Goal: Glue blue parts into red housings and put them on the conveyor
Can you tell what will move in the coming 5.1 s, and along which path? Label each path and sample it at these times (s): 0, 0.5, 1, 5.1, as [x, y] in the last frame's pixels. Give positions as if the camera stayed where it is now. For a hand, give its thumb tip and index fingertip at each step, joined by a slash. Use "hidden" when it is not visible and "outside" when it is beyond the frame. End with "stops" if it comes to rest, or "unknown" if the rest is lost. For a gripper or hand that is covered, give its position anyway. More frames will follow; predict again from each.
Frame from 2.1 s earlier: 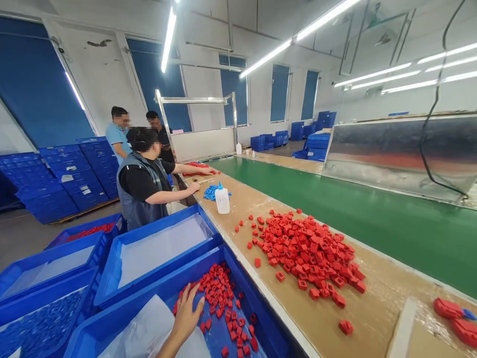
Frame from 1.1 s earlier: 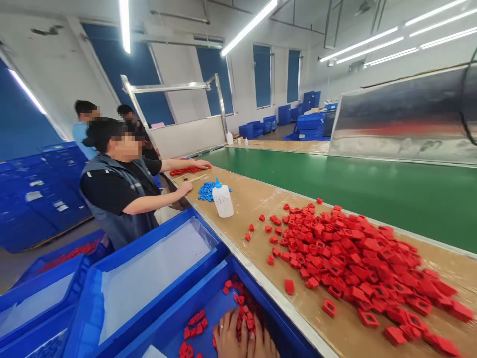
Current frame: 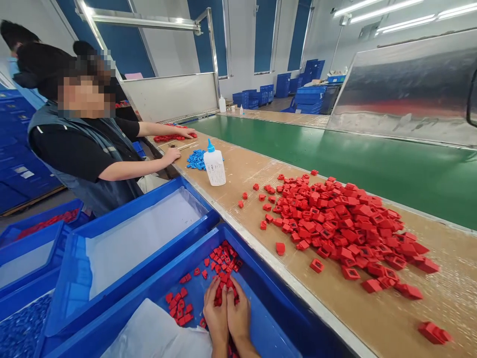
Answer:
handful of red housings: [225, 293] [220, 304] [204, 280] hidden
left hand: [225, 288]/[220, 279] [214, 288]/[213, 284] [198, 270]/[194, 262] [332, 299]/[313, 266]
right hand: [231, 289]/[230, 278] [227, 289]/[219, 290] [216, 269]/[204, 271] unknown

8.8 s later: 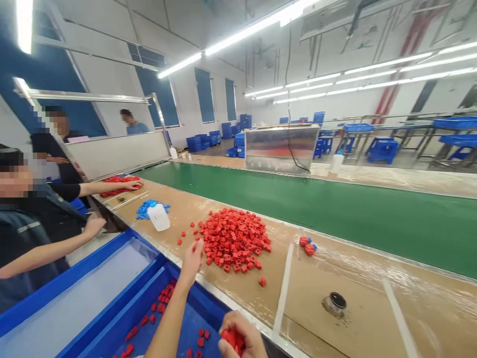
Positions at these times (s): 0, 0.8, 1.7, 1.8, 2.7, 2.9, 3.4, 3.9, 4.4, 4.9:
handful of red housings: hidden hidden hidden hidden hidden hidden [168, 331] [169, 324] [171, 331] [143, 328]
left hand: [204, 243]/[209, 251] [202, 318]/[202, 301] outside outside outside outside [155, 340]/[146, 335] [163, 327]/[159, 321] [163, 322]/[164, 319] [134, 326]/[139, 321]

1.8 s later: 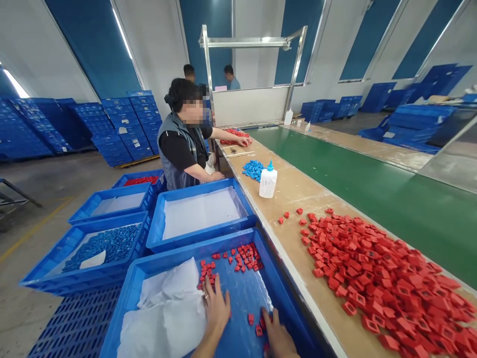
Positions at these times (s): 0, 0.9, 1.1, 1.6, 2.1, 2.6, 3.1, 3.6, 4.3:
white liner sheet: [165, 312] [152, 328] [161, 308] [190, 287] stops
handful of red housings: hidden hidden hidden [241, 268] [243, 263] [244, 271] [235, 260] [445, 276] hidden
left hand: [224, 289]/[217, 275] [188, 288]/[176, 282] [199, 270]/[189, 265] [232, 266]/[226, 256] [239, 262]/[236, 254] [242, 261]/[241, 257] [231, 254]/[231, 250] unknown
right hand: [276, 357]/[262, 309] [234, 307]/[237, 282] [245, 312]/[249, 286] [246, 264]/[252, 252] [248, 260]/[249, 252] [249, 264]/[247, 262] [237, 258]/[234, 253] [471, 279]/[442, 258] outside

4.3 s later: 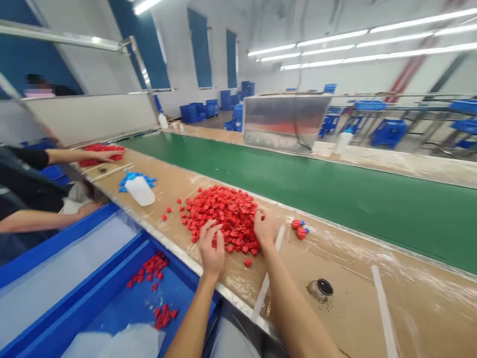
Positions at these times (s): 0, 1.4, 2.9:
handful of red housings: [151, 268] [149, 268] [134, 279]
left hand: [217, 230]/[219, 224] [155, 275]/[145, 271] [131, 273]/[138, 269]
right hand: [261, 206]/[259, 209] [159, 263]/[165, 254] [144, 266]/[139, 268]

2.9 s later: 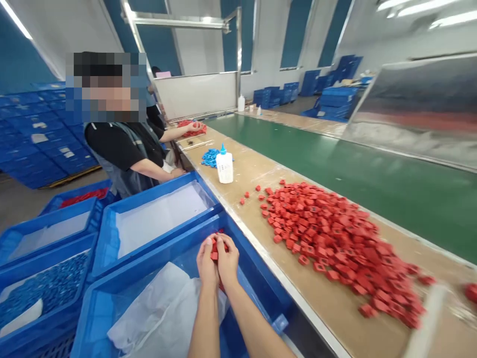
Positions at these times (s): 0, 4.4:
left hand: [212, 240]/[214, 237] [239, 236]/[235, 226]

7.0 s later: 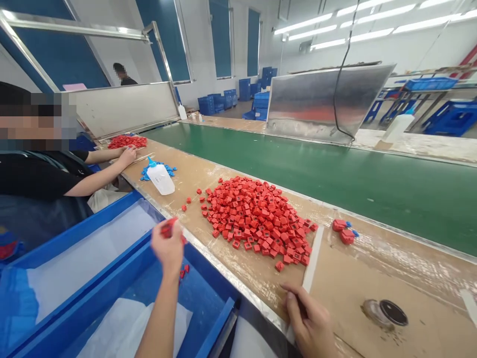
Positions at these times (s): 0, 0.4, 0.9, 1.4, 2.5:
few red housings: [184, 271] [184, 271] [184, 271] [183, 276] [152, 303]
right hand: [289, 296]/[281, 294] [292, 306]/[286, 298] [289, 309]/[286, 303] [294, 302]/[293, 297] [294, 308]/[292, 299]

